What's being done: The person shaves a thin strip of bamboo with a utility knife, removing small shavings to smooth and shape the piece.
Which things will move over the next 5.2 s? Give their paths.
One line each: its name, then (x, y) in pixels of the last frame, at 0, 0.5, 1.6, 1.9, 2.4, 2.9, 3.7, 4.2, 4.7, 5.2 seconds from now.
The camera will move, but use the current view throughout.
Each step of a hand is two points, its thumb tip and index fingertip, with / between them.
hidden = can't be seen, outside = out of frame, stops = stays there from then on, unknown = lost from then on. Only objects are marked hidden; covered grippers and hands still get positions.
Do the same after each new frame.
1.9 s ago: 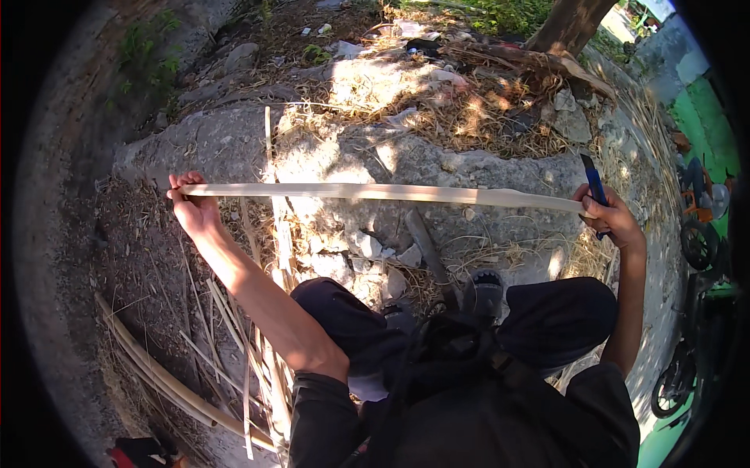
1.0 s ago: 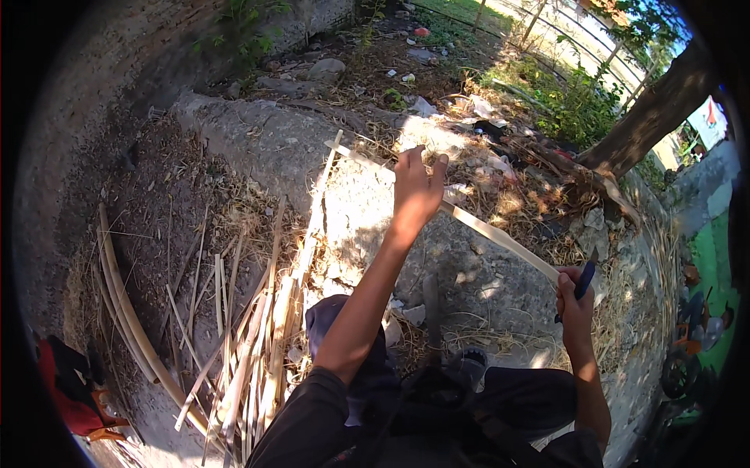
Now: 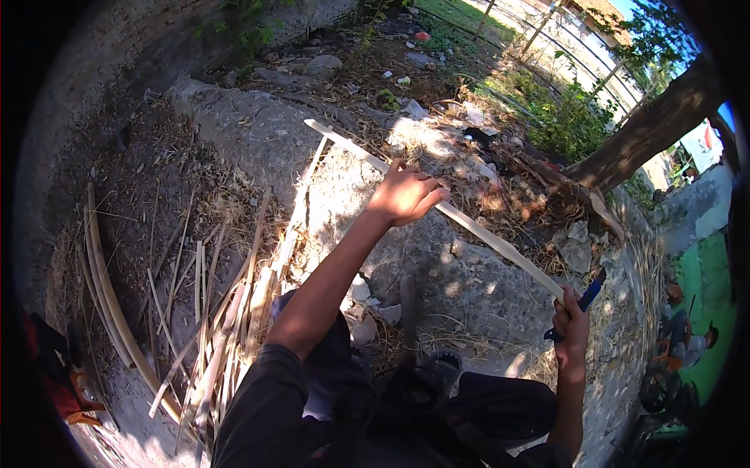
long flat bamboo strip: (441, 206) (440, 198) (456, 221) (467, 214) (517, 195) (516, 195) (508, 206) (502, 197) stops
blue utility knife: (584, 302) (619, 318) (649, 328) (650, 326) (606, 291) (548, 233) (528, 258) (521, 253) stops
left hand: (442, 195)/(430, 192) (431, 199)/(421, 183) (441, 226)/(435, 197) (462, 227)/(445, 205) (481, 220)/(474, 207) (502, 235)/(513, 227) (510, 259)/(516, 216) (497, 240)/(511, 214) (494, 234)/(510, 217) (494, 235)/(504, 227)
right hand: (571, 289)/(560, 289) (618, 297)/(608, 295) (660, 310)/(653, 304) (666, 310)/(664, 289) (625, 290)/(594, 275) (550, 237)/(543, 227) (508, 270)/(526, 234) (500, 264)/(522, 225) stops

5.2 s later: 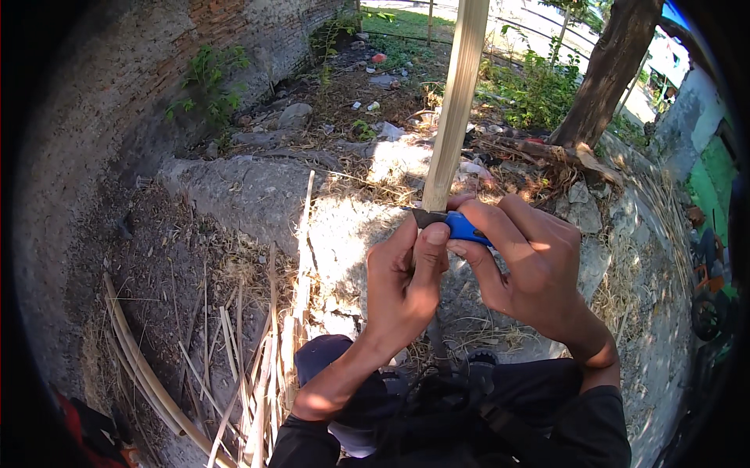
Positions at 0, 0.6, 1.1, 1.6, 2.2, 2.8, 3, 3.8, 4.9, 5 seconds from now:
long flat bamboo strip: (439, 181) (438, 179) (445, 181) (445, 177) (441, 178) (436, 173) (431, 176) (436, 171) (397, 150) (390, 151)
blue utility knife: (471, 229) (473, 228) (475, 230) (476, 224) (472, 224) (471, 220) (469, 221) (469, 217) (496, 267) (480, 254)
left hand: (439, 223)/(457, 212) (438, 224)/(456, 202) (439, 227)/(456, 206) (437, 217)/(442, 254) (431, 220)/(443, 257) (429, 218)/(437, 257) (429, 214)/(439, 252) (430, 213)/(439, 256) (397, 179)/(402, 225) (384, 175)/(402, 222)
right hand: (454, 245)/(463, 207) (460, 242)/(468, 204) (457, 249)/(469, 206) (462, 240)/(476, 204) (455, 240)/(465, 206) (454, 238)/(468, 199) (453, 241)/(464, 203) (458, 229)/(468, 200) (481, 264)/(485, 266) (477, 246)/(476, 249)

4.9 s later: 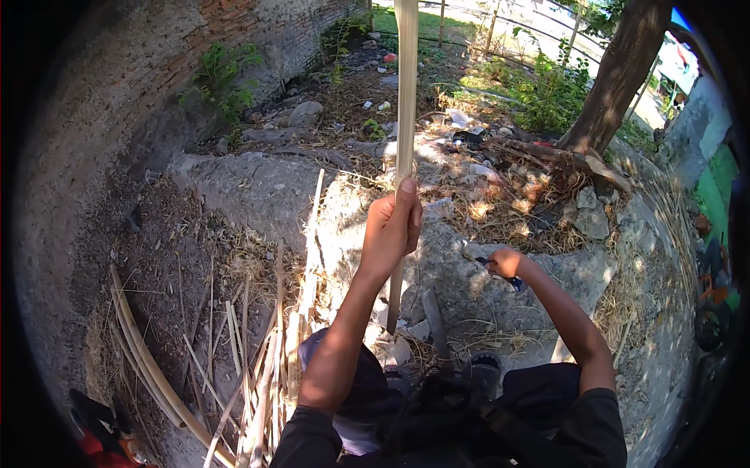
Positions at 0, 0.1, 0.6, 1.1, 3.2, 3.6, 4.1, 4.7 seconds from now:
long flat bamboo strip: (405, 152) (399, 153) (425, 163) (421, 167) (476, 159) (449, 164) (452, 187) (476, 195)
blue utility knife: (502, 270) (486, 256) (458, 206) (445, 210) (404, 177) (420, 199) (456, 235) (468, 240)
left hand: (404, 180)/(409, 226) (392, 176)/(408, 223) (426, 191)/(428, 218) (441, 213)/(432, 209) (404, 190)/(404, 192) (422, 206)/(425, 221) (467, 238)/(454, 246) (479, 243)/(484, 238)
right hand: (486, 267)/(491, 269) (483, 248)/(482, 251) (478, 187)/(466, 194) (461, 191)/(451, 198) (522, 210)/(518, 235) (509, 228)/(510, 256) (519, 251)/(514, 266) (530, 266)/(498, 252)

